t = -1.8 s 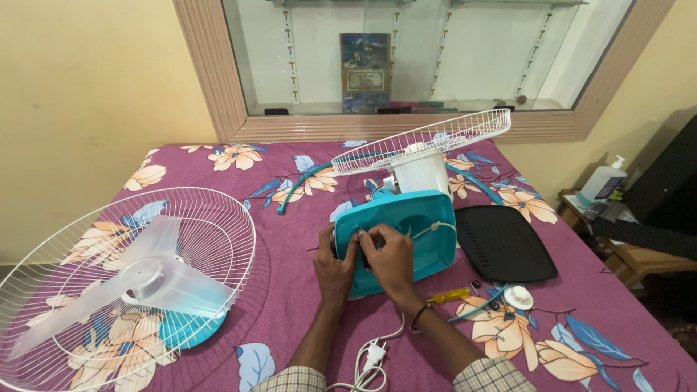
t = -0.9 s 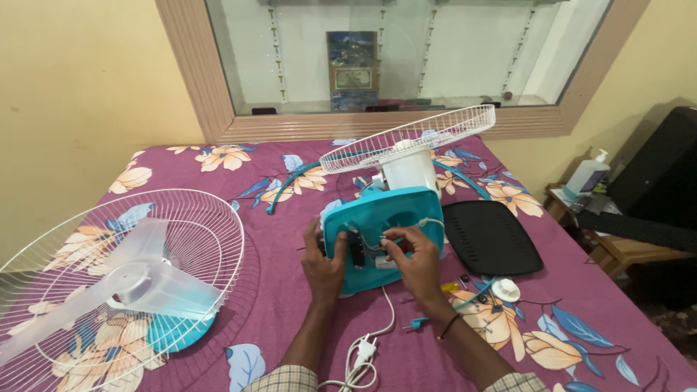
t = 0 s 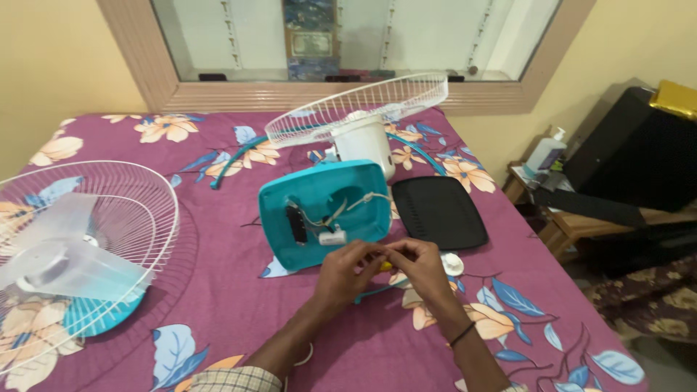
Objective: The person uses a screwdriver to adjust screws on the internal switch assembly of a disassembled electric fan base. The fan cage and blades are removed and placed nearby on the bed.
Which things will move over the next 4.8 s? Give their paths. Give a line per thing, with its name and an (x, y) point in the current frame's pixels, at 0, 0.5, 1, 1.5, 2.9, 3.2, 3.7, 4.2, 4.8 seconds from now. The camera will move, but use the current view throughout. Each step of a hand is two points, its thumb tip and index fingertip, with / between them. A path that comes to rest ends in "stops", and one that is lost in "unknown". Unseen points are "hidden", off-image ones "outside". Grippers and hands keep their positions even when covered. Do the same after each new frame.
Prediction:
yellow-handled screwdriver: (384, 266) (384, 266) (384, 266) (384, 266) (384, 266) (384, 266) (369, 263) (352, 249) (306, 230)
left hand: (384, 261)/(385, 248) (364, 248)/(365, 242) (367, 255)/(369, 247) (365, 256)/(367, 242) (350, 240)/(350, 231) (313, 223)/(305, 223) (262, 215)/(252, 211) (304, 229)/(309, 222) (288, 217)/(292, 209)
right hand: (387, 251)/(381, 250) (386, 252)/(379, 249) (379, 256)/(372, 256) (421, 263)/(419, 259) (415, 264)/(415, 257) (391, 262)/(389, 244) (388, 270)/(387, 261) (374, 258)/(376, 250) (342, 234)/(339, 220)

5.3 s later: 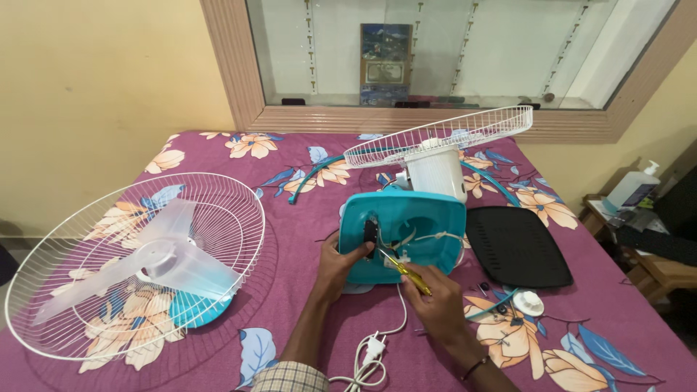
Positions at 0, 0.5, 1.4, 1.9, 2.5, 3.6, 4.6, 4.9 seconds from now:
left hand: (372, 245)/(368, 236) (361, 235)/(357, 223) (365, 235)/(362, 224) (368, 236)/(363, 227) (371, 233)/(368, 224) (375, 236)/(372, 228) (381, 236)/(376, 225) (382, 236)/(377, 226)
right hand: (404, 278)/(405, 263) (392, 281)/(393, 264) (393, 284)/(393, 267) (393, 282)/(395, 267) (389, 283)/(393, 271) (392, 281)/(396, 270) (390, 279)/(399, 276) (385, 283)/(391, 272)

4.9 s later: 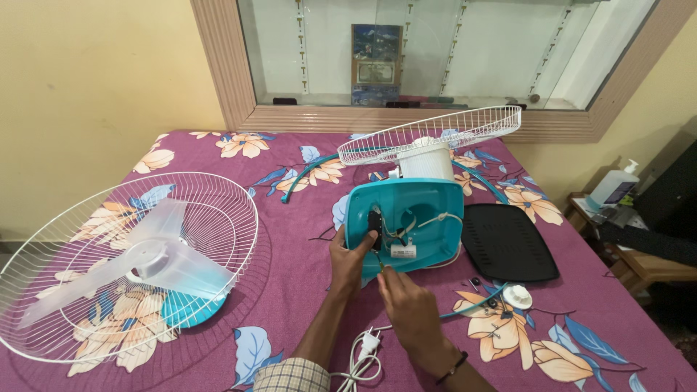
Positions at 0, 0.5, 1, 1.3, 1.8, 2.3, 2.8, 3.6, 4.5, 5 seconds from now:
fan body with teal base and white motor: (409, 205) (407, 203) (399, 195) stops
yellow-handled screwdriver: (384, 271) (382, 263) (393, 263) (405, 255) (404, 262) (398, 264) (399, 263) (397, 266) (385, 257) (408, 252)
left hand: (375, 234)/(370, 224) (372, 232)/(365, 221) (361, 224)/(358, 215) (363, 222)/(361, 214) (366, 223)/(363, 212) stops
right hand: (378, 280)/(384, 270) (394, 290)/(384, 264) (401, 286)/(388, 271) (404, 266)/(400, 248) (403, 270)/(403, 253) (399, 272)/(397, 257) (399, 272)/(398, 257) (396, 275)/(397, 259) (397, 279)/(387, 257) (406, 263)/(404, 244)

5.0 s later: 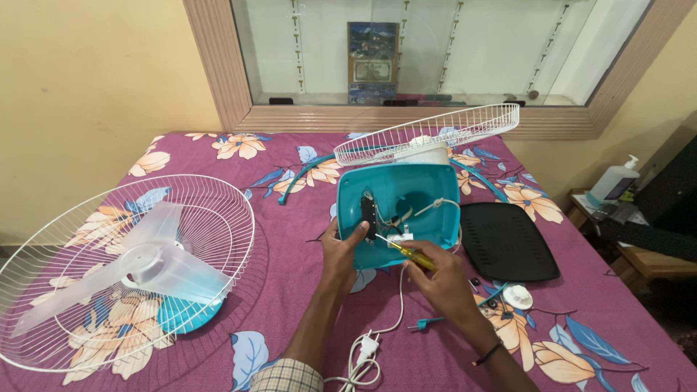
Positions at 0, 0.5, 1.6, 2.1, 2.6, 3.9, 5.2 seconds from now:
yellow-handled screwdriver: (407, 253) (402, 260) (384, 254) (387, 253) (405, 254) stops
right hand: (405, 263)/(403, 244) (401, 262)/(399, 259) (392, 271)/(391, 254) (408, 275)/(392, 256) (407, 256)/(401, 252) (399, 266)/(397, 249) (403, 264)/(402, 249)

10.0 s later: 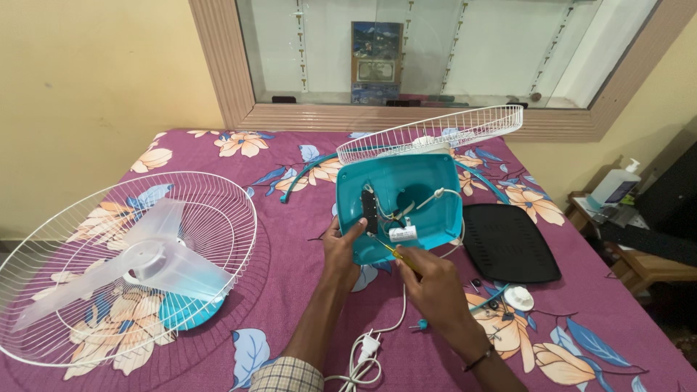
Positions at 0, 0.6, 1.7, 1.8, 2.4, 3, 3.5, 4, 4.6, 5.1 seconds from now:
yellow-handled screwdriver: (396, 254) (400, 252) (408, 254) (412, 254) (405, 258) (405, 258) (405, 257) (396, 260) (414, 253) (410, 255)
right hand: (398, 262)/(397, 249) (403, 255)/(402, 248) (408, 256)/(406, 251) (413, 256)/(414, 245) (404, 261)/(401, 255) (405, 259)/(402, 255) (403, 256)/(404, 253) (403, 271)/(393, 253) (412, 261)/(409, 247) (419, 254)/(410, 259)

